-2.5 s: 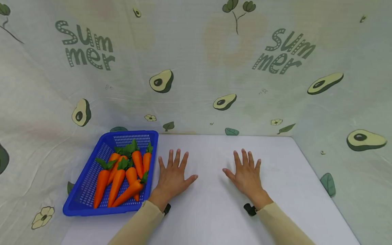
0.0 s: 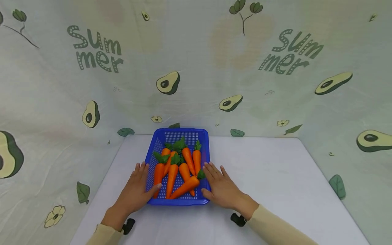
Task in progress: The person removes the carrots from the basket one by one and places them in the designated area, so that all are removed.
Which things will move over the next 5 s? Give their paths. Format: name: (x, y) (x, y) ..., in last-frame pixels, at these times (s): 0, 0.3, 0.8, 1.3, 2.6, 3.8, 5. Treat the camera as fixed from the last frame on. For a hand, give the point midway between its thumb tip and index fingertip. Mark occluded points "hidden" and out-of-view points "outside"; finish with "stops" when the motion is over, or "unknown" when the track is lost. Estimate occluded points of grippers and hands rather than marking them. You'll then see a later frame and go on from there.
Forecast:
blue plastic basket: (179, 167) (187, 168) (192, 169) stops
orange toy carrot: (159, 176) (167, 178) (171, 178) (171, 179) (170, 180) (174, 166) (219, 144)
orange toy carrot: (165, 154) (172, 154) (176, 155) (179, 160) stops
orange toy carrot: (169, 163) (176, 163) (180, 164) (185, 162) stops
left hand: (153, 177) (162, 181) (166, 186) stops
right hand: (203, 181) (214, 182) (219, 183) (211, 173) (174, 173) (176, 156) (222, 134)

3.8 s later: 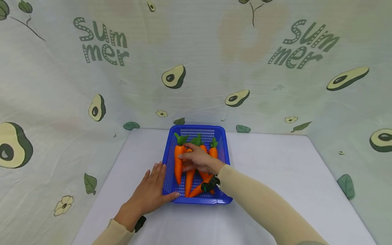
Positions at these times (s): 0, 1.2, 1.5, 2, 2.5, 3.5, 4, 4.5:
orange toy carrot: (179, 161) (224, 140) (236, 138) (247, 141) (248, 145) (245, 152) (242, 154) (241, 154)
right hand: (180, 152) (227, 130) (238, 129) (250, 131) (251, 136) (246, 146) (244, 148) (243, 148)

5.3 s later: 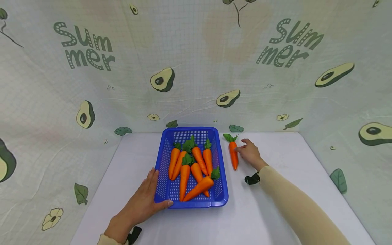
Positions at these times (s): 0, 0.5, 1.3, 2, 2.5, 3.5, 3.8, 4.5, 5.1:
orange toy carrot: (174, 161) (174, 161) (174, 161) (174, 161) (172, 160) (167, 164) (166, 164) (173, 160) (181, 155)
right hand: (241, 145) (232, 130) (180, 141) (173, 148) (175, 152) (169, 157) (167, 157) (173, 151) (182, 147)

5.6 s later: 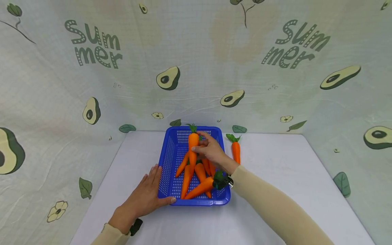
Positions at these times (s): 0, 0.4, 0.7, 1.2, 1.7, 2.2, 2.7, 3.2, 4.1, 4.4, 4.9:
orange toy carrot: (193, 149) (204, 145) (215, 142) (232, 140) (246, 143) (250, 147) (250, 152) (248, 153) (247, 153) stops
right hand: (194, 141) (206, 137) (216, 134) (235, 132) (249, 135) (253, 140) (253, 145) (250, 147) (251, 148) (252, 147) (252, 145)

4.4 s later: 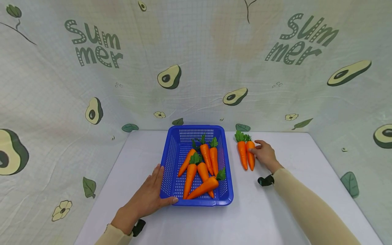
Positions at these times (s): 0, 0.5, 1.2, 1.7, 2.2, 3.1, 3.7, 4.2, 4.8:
orange toy carrot: (187, 161) (187, 161) (187, 161) (187, 161) (187, 161) (175, 166) (171, 168) (170, 169) (175, 162)
right hand: (256, 146) (256, 144) (235, 131) (197, 138) (191, 145) (181, 155) (173, 156) (170, 160) (174, 152)

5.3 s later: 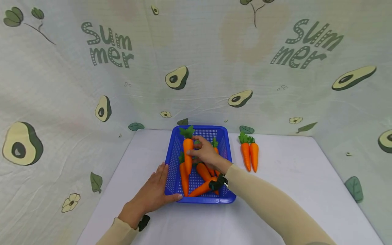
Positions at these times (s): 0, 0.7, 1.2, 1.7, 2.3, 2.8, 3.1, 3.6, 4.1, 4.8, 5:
orange toy carrot: (188, 154) (204, 148) (216, 146) (224, 144) (238, 143) (251, 143) (258, 146) (267, 150) (269, 155) stops
right hand: (189, 146) (205, 140) (218, 139) (227, 137) (241, 134) (255, 134) (262, 137) (270, 143) (273, 148) stops

